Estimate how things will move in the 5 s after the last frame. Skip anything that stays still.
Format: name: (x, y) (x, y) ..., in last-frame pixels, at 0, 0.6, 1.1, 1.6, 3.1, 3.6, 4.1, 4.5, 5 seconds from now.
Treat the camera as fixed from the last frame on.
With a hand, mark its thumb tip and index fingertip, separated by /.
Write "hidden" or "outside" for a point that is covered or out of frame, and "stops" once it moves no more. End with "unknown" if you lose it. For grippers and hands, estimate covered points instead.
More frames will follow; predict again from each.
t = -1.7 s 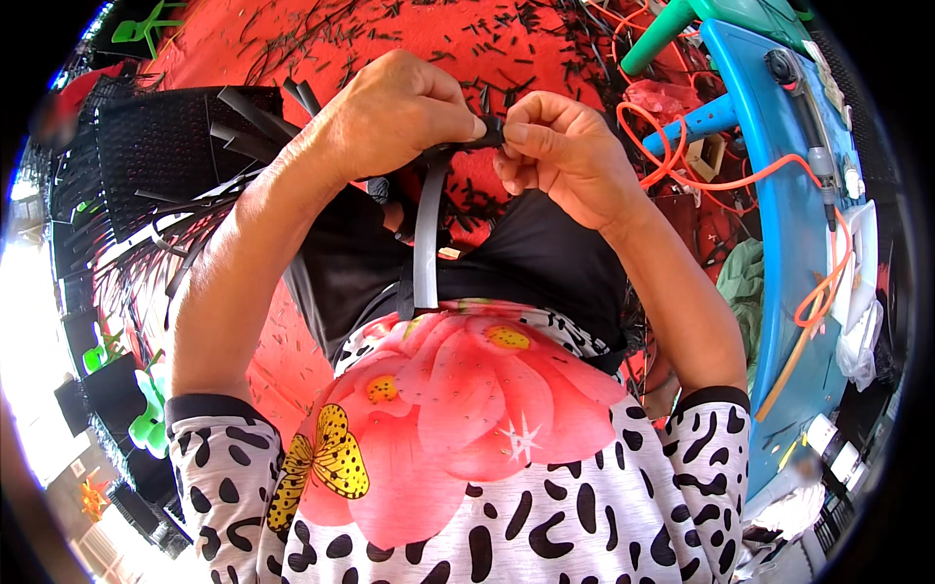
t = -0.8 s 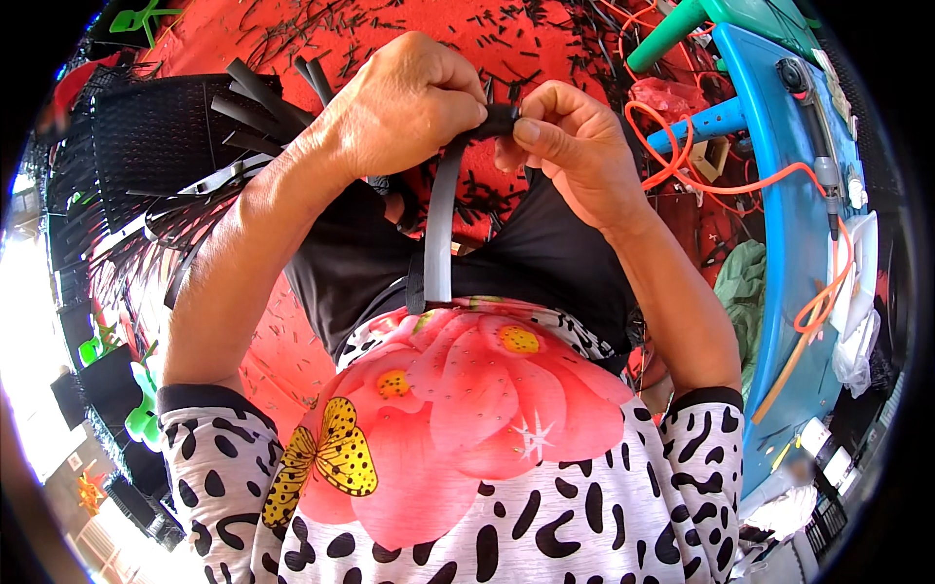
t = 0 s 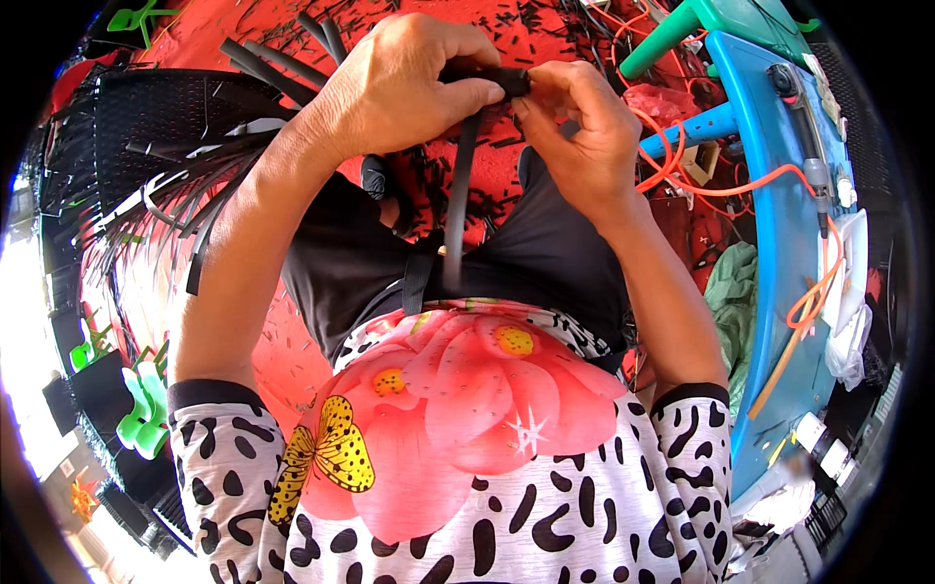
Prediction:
black woven rattan panel with metal frame: (266, 131) (261, 103) (257, 90) (255, 87) (255, 83) (254, 83) (250, 86) (248, 93) (262, 88)
flat black rattan strip: (460, 190) (429, 154) (448, 142) (450, 138) (381, 121) (389, 126) (396, 127) (401, 133) (427, 126)
left hand: (483, 90)/(488, 73) (471, 53)/(485, 36) (477, 37)/(484, 23) (479, 27)/(488, 13) (463, 19)/(487, 2) (468, 20)/(487, 11) (475, 18)/(487, 11) (472, 21)/(483, 7) (482, 28)/(480, 8)
right hand: (515, 99)/(528, 75) (513, 52)/(522, 21) (521, 42)/(513, 11) (518, 32)/(518, 5) (513, 26)/(521, 1) (507, 29)/(509, 2) (511, 25)/outside (508, 27)/(526, 9) (518, 28)/(521, 1)

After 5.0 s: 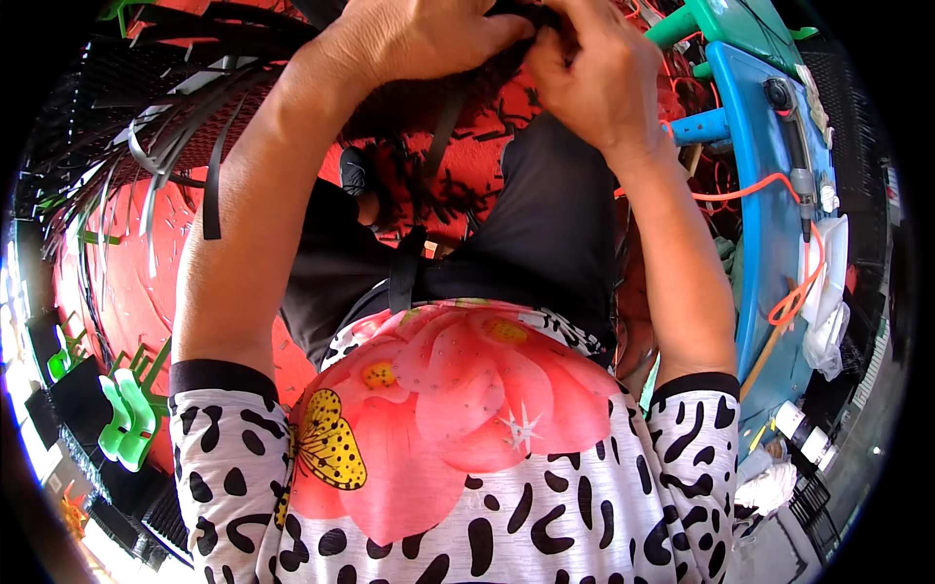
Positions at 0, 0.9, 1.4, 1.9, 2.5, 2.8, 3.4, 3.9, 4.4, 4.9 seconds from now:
black woven rattan panel with metal frame: (260, 76) (273, 66) (280, 58) (279, 75) (293, 83) (299, 88) (293, 82) (298, 91) (276, 72) (268, 64)
flat black rattan strip: (443, 128) (454, 149) (457, 143) (455, 157) (458, 181) (469, 187) (466, 177) (473, 181) (439, 166) (409, 156)
left hand: (515, 30)/(514, 9) (503, 40)/(508, 21) (514, 40)/(520, 19) (506, 56)/(512, 29) (511, 76)/(517, 43) (509, 88)/(521, 42) (503, 75)/(507, 10) (507, 79)/(512, 17) (486, 42)/(488, 26) (478, 37)/(489, 18)
right hand: (547, 34)/(555, 6) (564, 37)/(532, 22) (562, 33)/(531, 20) (568, 33)/(531, 30) (561, 35)/(521, 43) (556, 37)/(524, 51) (561, 28)/(517, 45) (551, 34)/(523, 46) (559, 17)/(510, 23) (559, 43)/(514, 19)

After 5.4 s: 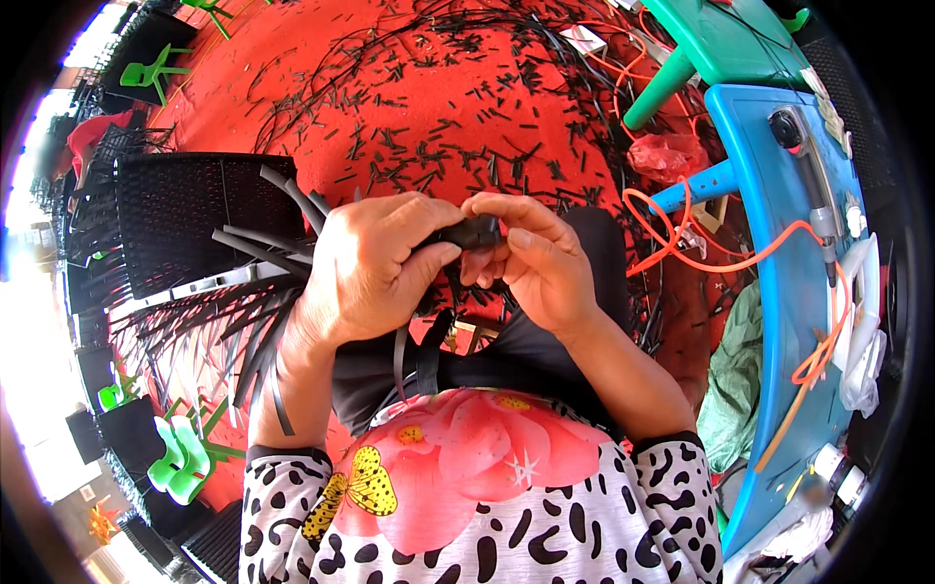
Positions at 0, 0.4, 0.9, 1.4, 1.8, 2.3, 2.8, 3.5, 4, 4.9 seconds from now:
black woven rattan panel with metal frame: (278, 270) (288, 290) (296, 302) (298, 302) (296, 301) (283, 297) (276, 263) (268, 254) (275, 241) (286, 265)
flat black rattan strip: (400, 353) (411, 387) (417, 412) (426, 411) (430, 399) (414, 367) (412, 329) (440, 304) (467, 279) (505, 320)
left hand: (447, 254)/(452, 218) (455, 295)/(460, 257) (463, 331)/(466, 290) (473, 321)/(463, 292) (471, 308)/(465, 288) (450, 287)/(486, 249) (448, 229)/(468, 194) (455, 214)/(452, 193) (441, 191)/(449, 179) (454, 240)/(454, 216)
right hand: (513, 231)/(478, 203) (505, 269)/(480, 241) (504, 307)/(484, 275) (504, 302)/(482, 274) (536, 271)/(484, 258) (488, 299)/(481, 230) (519, 239)/(516, 194) (516, 190)/(502, 180) (524, 182)/(517, 169) (528, 204)/(510, 182)

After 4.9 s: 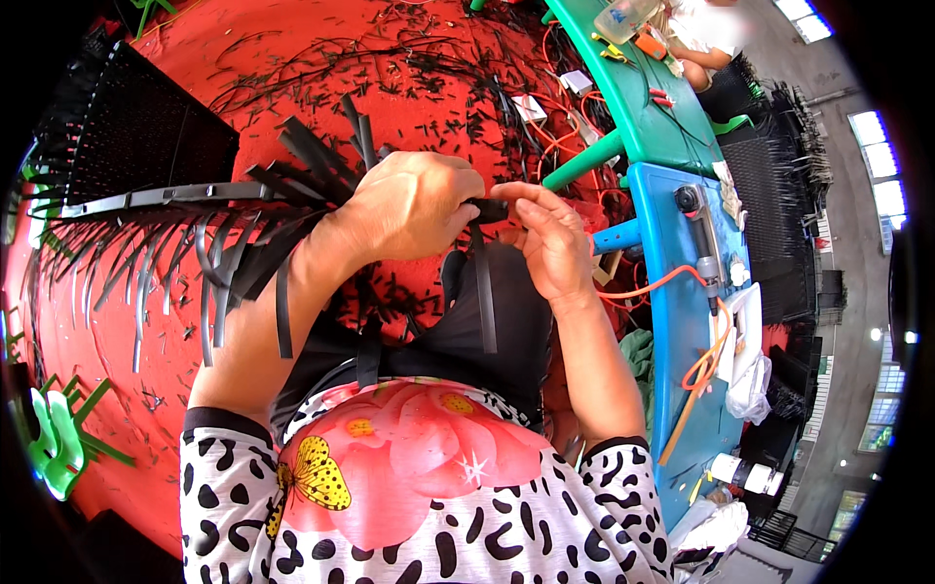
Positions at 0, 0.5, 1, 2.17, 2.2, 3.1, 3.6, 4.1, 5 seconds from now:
black woven rattan panel with metal frame: (289, 199) (301, 206) (305, 209) (318, 195) (318, 198) (316, 181) (308, 178) (281, 180) (293, 193)
flat black rattan strip: (485, 286) (473, 295) (473, 296) (472, 287) (471, 292) (459, 270) (458, 269) (476, 245) (490, 251)
left hand: (464, 212)/(468, 195) (455, 222)/(469, 205) (456, 227)/(476, 207) (457, 223)/(475, 197) (458, 223)/(474, 199) (461, 205)/(476, 183) (465, 194)/(477, 176) (446, 192)/(469, 170) (456, 207)/(463, 187)
right hand: (520, 201)/(507, 185) (498, 231)/(499, 208) (501, 224)/(505, 209) (510, 201)/(487, 208) (507, 201)/(481, 211) (517, 192)/(479, 182) (500, 184)/(477, 175) (506, 180)/(479, 172) (480, 189)/(479, 185)

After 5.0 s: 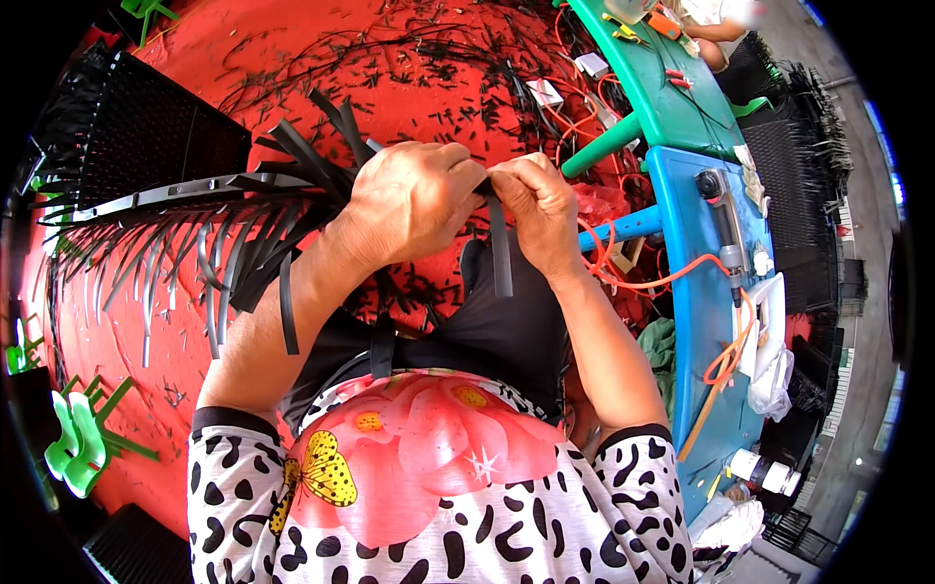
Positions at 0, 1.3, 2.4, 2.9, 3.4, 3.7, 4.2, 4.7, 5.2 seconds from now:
black woven rattan panel with metal frame: (295, 190) (301, 204) (320, 170) (317, 183) (348, 177) (336, 181) (303, 176) (303, 160) (308, 151)
flat black rattan strip: (500, 242) (545, 153) (458, 131) (485, 144) (488, 152) (482, 142) (478, 153) (484, 135) (483, 135)
left hand: (463, 198)/(470, 177) (469, 210)/(477, 186) (459, 192)/(484, 167) (449, 207)/(479, 183) (448, 212)/(479, 186) (449, 209)/(473, 184) (448, 197)/(482, 168) (449, 187)/(483, 152) (452, 184)/(487, 148)
right hand: (488, 178)/(487, 174) (518, 176)/(508, 215) (444, 143)/(468, 168) (517, 142)/(492, 158) (503, 195)/(503, 173) (481, 170)/(475, 154) (475, 148)/(467, 139) (481, 127)/(477, 121) (479, 129)/(474, 123)

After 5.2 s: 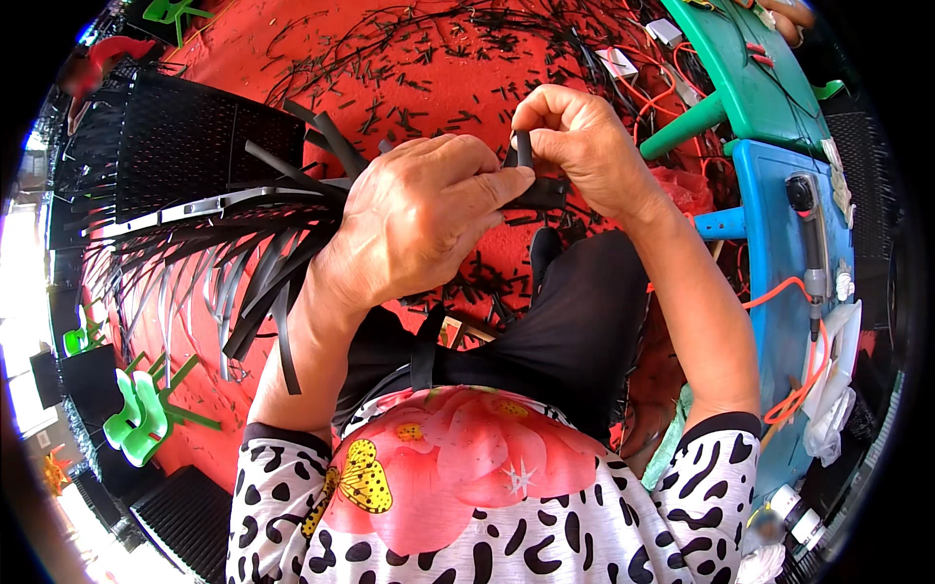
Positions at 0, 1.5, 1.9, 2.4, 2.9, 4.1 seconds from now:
black woven rattan panel with metal frame: (299, 201) (322, 194) (328, 189) (328, 190) (323, 178) (309, 196)
flat black rattan strip: (523, 147) (518, 156) (515, 153) (513, 155) (519, 148) (507, 162)
left hand: (484, 216)/(525, 172) (486, 196)/(522, 166) (485, 200)/(523, 164) (484, 197)/(521, 162) (486, 199)/(520, 153) (479, 211)/(507, 166)
right hand: (520, 136)/(513, 128) (515, 165)/(490, 167) (508, 172)/(489, 170) (519, 181)/(487, 184) (530, 180)/(495, 183) (516, 188)/(495, 184)

